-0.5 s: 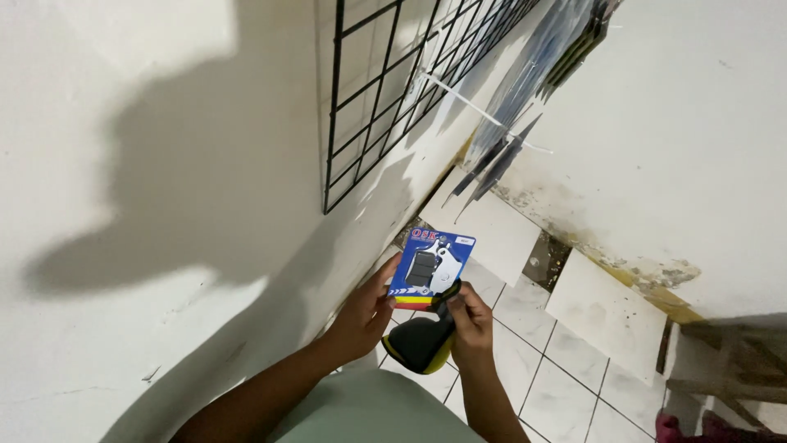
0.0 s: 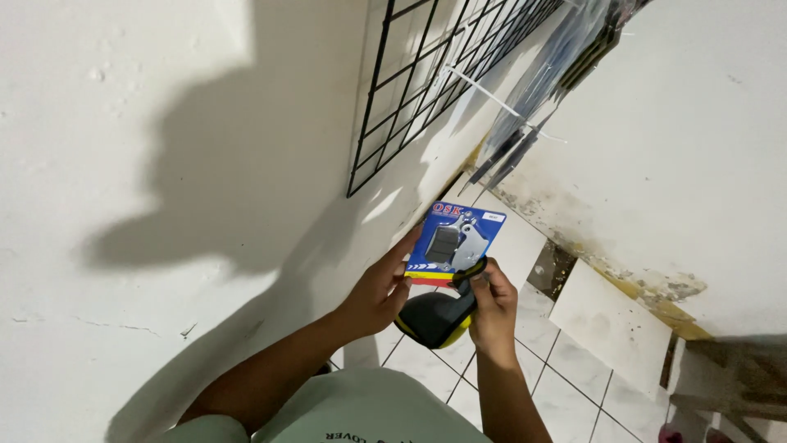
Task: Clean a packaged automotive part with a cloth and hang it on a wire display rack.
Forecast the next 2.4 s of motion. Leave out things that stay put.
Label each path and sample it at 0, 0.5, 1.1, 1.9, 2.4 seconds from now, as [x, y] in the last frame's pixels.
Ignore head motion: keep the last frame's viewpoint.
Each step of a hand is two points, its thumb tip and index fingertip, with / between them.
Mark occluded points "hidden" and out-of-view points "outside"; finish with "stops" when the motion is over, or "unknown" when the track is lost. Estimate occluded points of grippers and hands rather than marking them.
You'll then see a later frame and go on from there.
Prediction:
blue brake pad package: [454, 244] [478, 231] [477, 227] [491, 224] [473, 224]
gray and yellow cloth: [438, 314] [451, 311] [448, 318] [438, 274] [442, 257]
left hand: [403, 284]/[412, 234] [425, 272]/[437, 213] [478, 275]/[456, 189] [442, 195]/[480, 221] [429, 191]/[458, 201]
right hand: [471, 272]/[463, 269] [495, 265]/[489, 262] [483, 279]/[481, 258] [427, 271]/[457, 227] [422, 244]/[459, 199]

